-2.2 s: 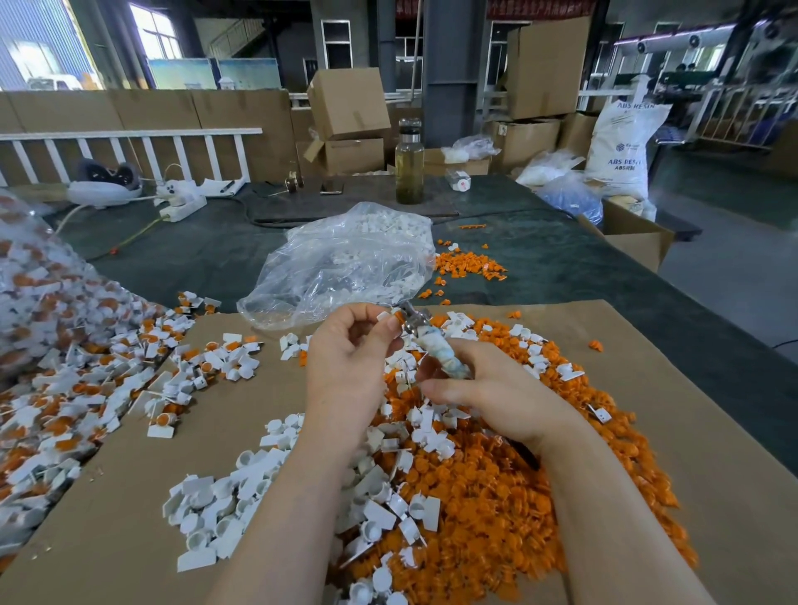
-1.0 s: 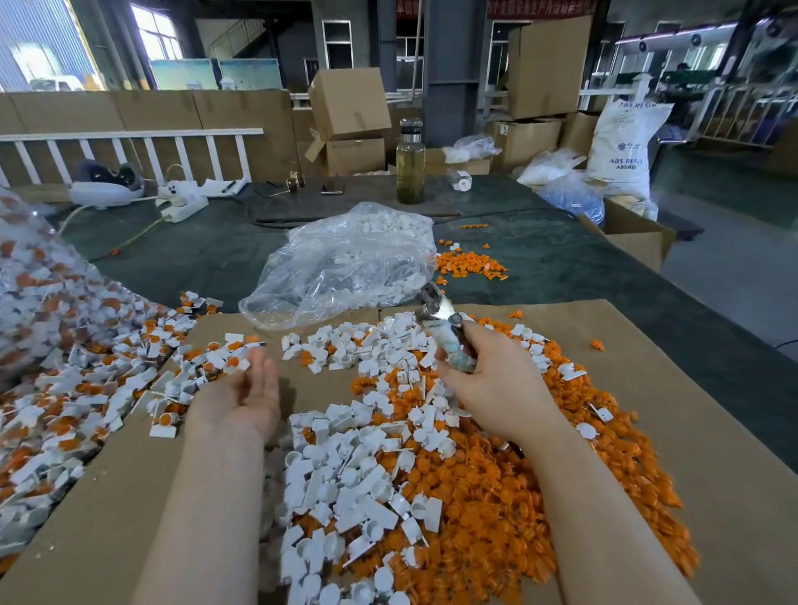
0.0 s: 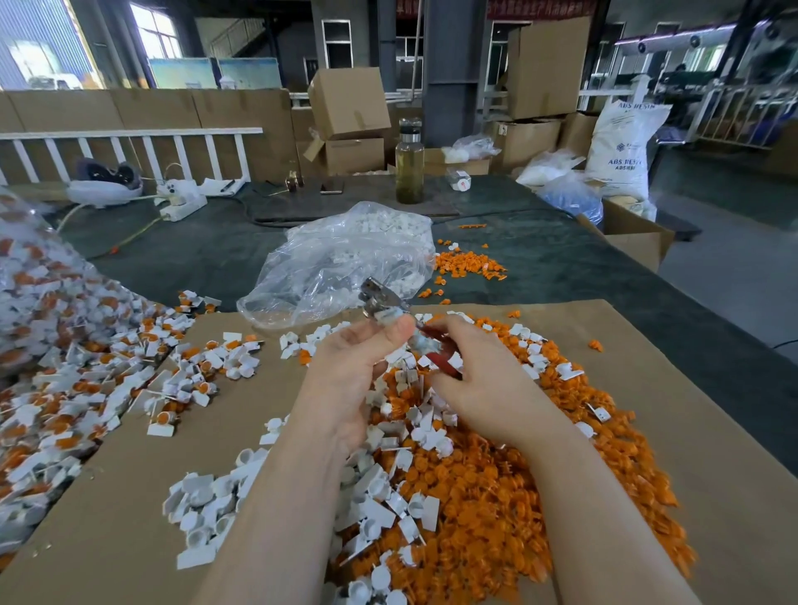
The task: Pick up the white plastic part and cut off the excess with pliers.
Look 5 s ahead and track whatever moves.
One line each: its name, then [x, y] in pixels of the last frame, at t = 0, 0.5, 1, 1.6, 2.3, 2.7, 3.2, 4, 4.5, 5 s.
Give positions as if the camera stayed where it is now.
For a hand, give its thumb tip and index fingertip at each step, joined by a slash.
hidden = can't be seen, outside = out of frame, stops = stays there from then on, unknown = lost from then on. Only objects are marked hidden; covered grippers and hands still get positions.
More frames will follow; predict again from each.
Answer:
red-handled pliers with tape wrap: [423, 339] [528, 335] [465, 350] [477, 320] [451, 352] [459, 313] [470, 298] [482, 292] stops
white plastic part with orange insert: hidden hidden hidden hidden hidden hidden hidden hidden [405, 350] [402, 328]
left hand: [425, 315]/[409, 319] [388, 363]/[353, 336] [416, 392]/[377, 340] [400, 390]/[389, 347] [414, 389]/[412, 367] [436, 376]/[435, 348] [438, 353]/[423, 343] [416, 385]/[419, 367] [424, 355]/[412, 335] [411, 327]/[408, 330]
right hand: [423, 369]/[419, 327] [539, 376]/[569, 349] [491, 385]/[493, 371] [470, 350]/[477, 342] [452, 381]/[473, 367] [436, 350]/[454, 354] [432, 340]/[442, 332] [445, 324]/[462, 319] stops

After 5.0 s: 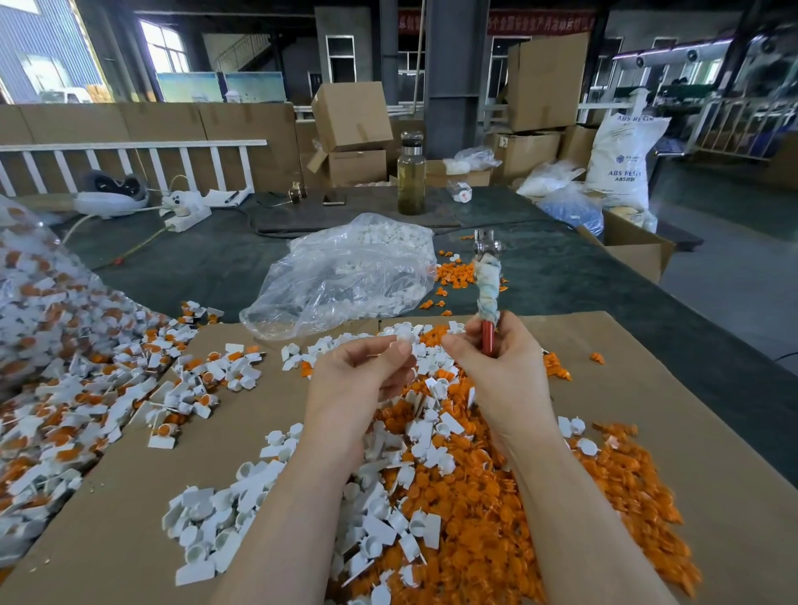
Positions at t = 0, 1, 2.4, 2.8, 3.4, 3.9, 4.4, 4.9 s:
red-handled pliers with tape wrap: [487, 303] [474, 308] [442, 319] [433, 358] [422, 366] [419, 369] [471, 333] [469, 355]
white plastic part with orange insert: [403, 341] [412, 340] [397, 334] [370, 323] [361, 322] [352, 328] [221, 369] hidden
left hand: [411, 340]/[408, 343] [420, 346]/[413, 339] [402, 334]/[398, 331] [373, 324]/[368, 320] [366, 327]/[363, 321] [354, 334]/[352, 330] [209, 390]/[217, 369] [329, 348]/[326, 340]
right hand: [441, 332]/[462, 329] [433, 331]/[457, 317] [427, 346]/[431, 329] [421, 401]/[427, 376] [430, 409]/[413, 391] [424, 400]/[416, 383] [480, 351]/[478, 338] [478, 384]/[488, 386]

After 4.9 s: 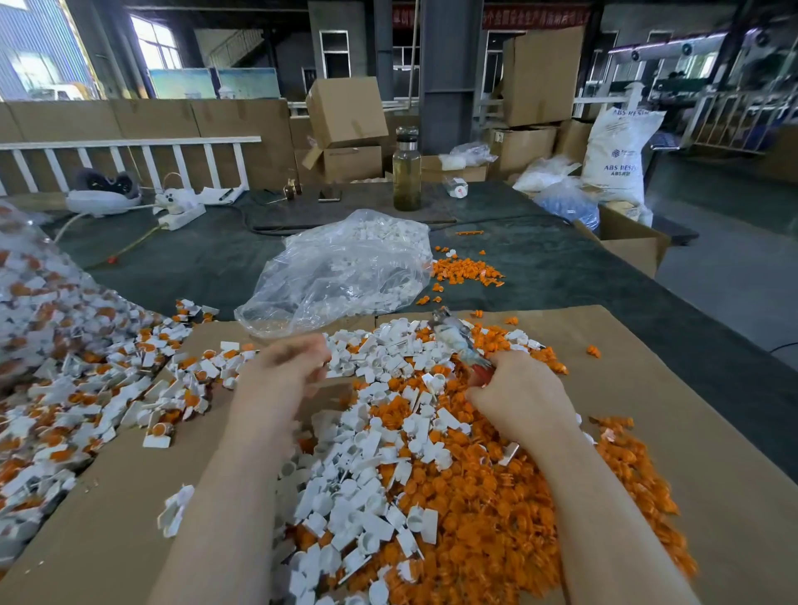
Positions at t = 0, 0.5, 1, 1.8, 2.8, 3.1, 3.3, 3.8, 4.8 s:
red-handled pliers with tape wrap: [465, 351] [450, 356] [455, 334] [448, 313] [440, 313] [437, 314] [442, 323] [422, 357] [423, 356]
white plastic part with orange insert: hidden hidden hidden [390, 344] [411, 343] [399, 336] [383, 327] [364, 320] [298, 339]
left hand: [324, 345]/[321, 338] [373, 387]/[370, 377] [384, 388]/[380, 368] [396, 341]/[392, 339] [417, 343]/[417, 335] [403, 334]/[399, 333] [389, 330]/[384, 324] [370, 324]/[367, 319] [294, 341]/[299, 338]
right hand: [474, 380]/[484, 382] [454, 379]/[469, 374] [444, 361]/[452, 370] [425, 341]/[433, 347] [419, 342]/[431, 352] [424, 346]/[419, 351] [430, 363]/[428, 362] [414, 400]/[414, 390] [426, 382]/[438, 396]

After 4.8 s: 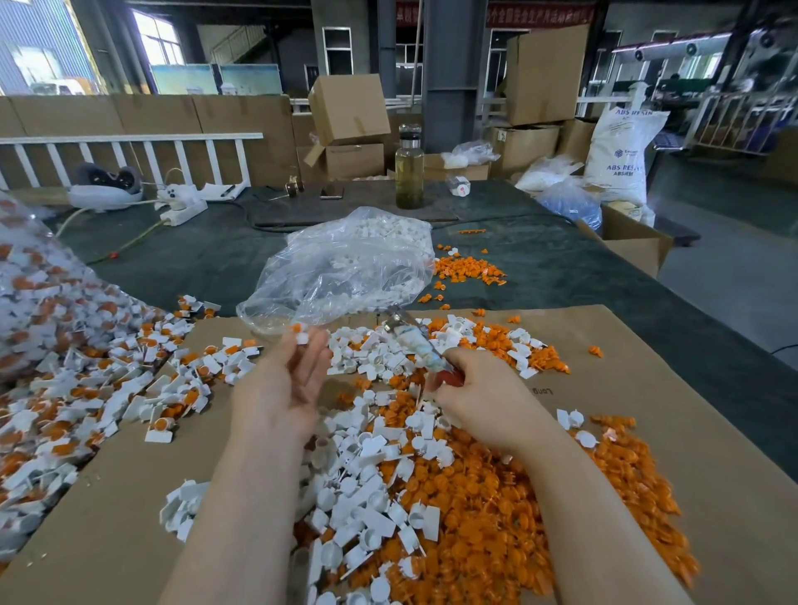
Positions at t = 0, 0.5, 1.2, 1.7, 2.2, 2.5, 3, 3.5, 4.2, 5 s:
red-handled pliers with tape wrap: [426, 353] [461, 353] [448, 368] [444, 363] [461, 319] [472, 304] [466, 308] [456, 311] [439, 317] [429, 358]
white plastic part with orange insert: hidden hidden hidden hidden [383, 349] [401, 345] [414, 340] [423, 332] [407, 337] [374, 319]
left hand: [297, 337]/[302, 334] [197, 389]/[197, 368] [356, 386]/[377, 372] [367, 402]/[370, 386] [381, 337]/[387, 332] [400, 336]/[394, 331] [422, 346]/[410, 341] [430, 340]/[428, 339] [410, 329]/[405, 338] [376, 322]/[376, 326]
right hand: [429, 379]/[441, 392] [471, 374]/[475, 382] [462, 392]/[468, 387] [461, 388]/[469, 385] [452, 351]/[447, 352] [441, 333]/[447, 341] [439, 332]/[445, 339] [431, 326]/[443, 334] [423, 349]/[426, 350] [421, 406]/[413, 395]

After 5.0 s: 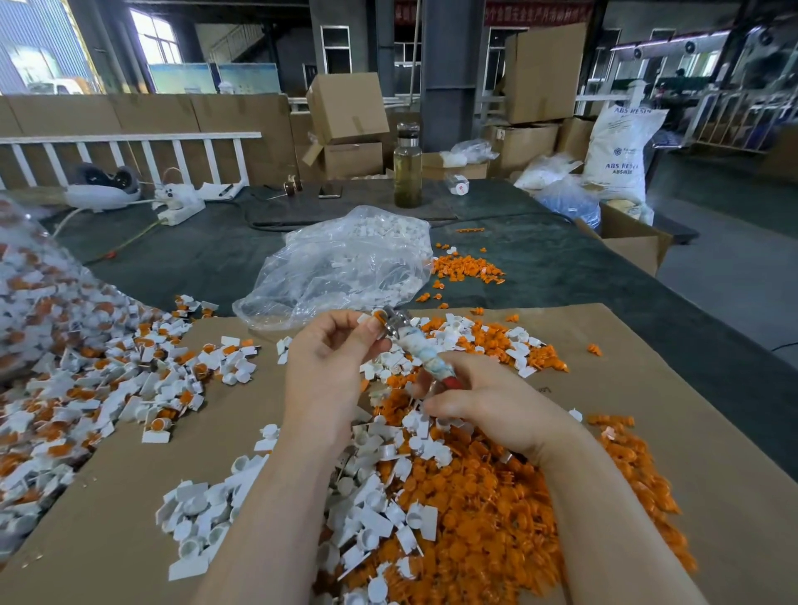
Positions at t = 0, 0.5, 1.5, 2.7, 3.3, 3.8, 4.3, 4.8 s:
red-handled pliers with tape wrap: [428, 357] [424, 360] [460, 357] [466, 341] [474, 313] [466, 311] [444, 318] [446, 315]
white plastic part with orange insert: hidden hidden hidden hidden [403, 354] [417, 345] [407, 341] [420, 337]
left hand: [374, 321]/[374, 325] [375, 327]/[375, 330] [192, 359]/[198, 349] [359, 397]/[381, 382] [407, 347]/[401, 353] [419, 347]/[418, 343] [413, 348]/[406, 351] [427, 340]/[423, 344]
right hand: [419, 406]/[412, 395] [436, 401]/[419, 406] [471, 385]/[476, 390] [456, 363]/[471, 377] [448, 334]/[448, 344] [439, 335]/[439, 344] [423, 338]/[435, 335] [429, 339]/[436, 327]

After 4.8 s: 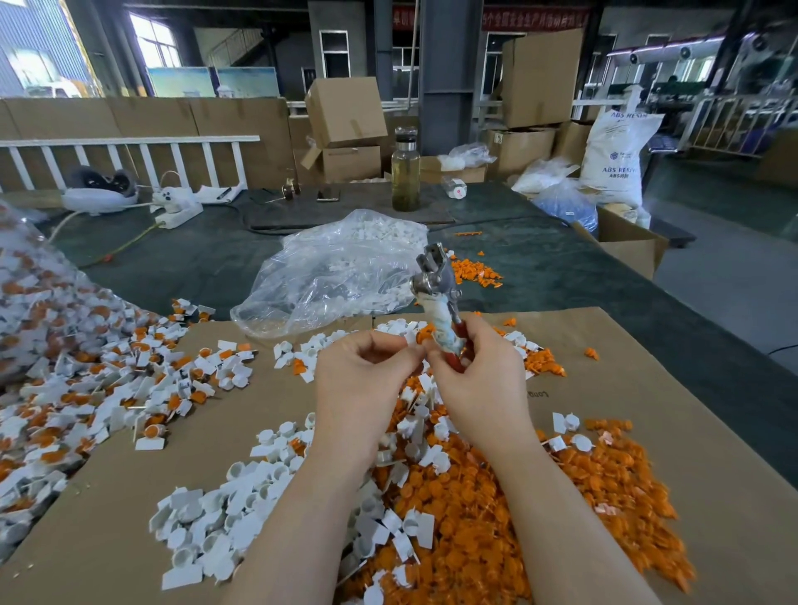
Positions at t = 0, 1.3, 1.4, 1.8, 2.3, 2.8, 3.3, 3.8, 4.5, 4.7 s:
red-handled pliers with tape wrap: [443, 319] [434, 358] [433, 362] [428, 364] [450, 336] [459, 360] [451, 377] [449, 368] [481, 307] [476, 306]
white plastic part with orange insert: [416, 342] [379, 328] [376, 328] [372, 328] [304, 340] [266, 372] [226, 407] stops
left hand: [424, 345]/[420, 349] [384, 332]/[384, 331] [382, 330]/[382, 332] [379, 331]/[379, 332] [306, 340]/[311, 338] [184, 396]/[193, 367] [375, 360]/[381, 357] [426, 397]/[431, 385] [441, 365]/[416, 364] [435, 362]/[420, 360]
right hand: [426, 344]/[433, 332] [429, 406]/[420, 391] [424, 408]/[419, 397] [439, 414]/[420, 411] [447, 373]/[448, 378] [471, 391]/[479, 392] [465, 404]/[474, 401] [464, 392]/[477, 397] [447, 330]/[456, 332] [442, 333]/[454, 334]

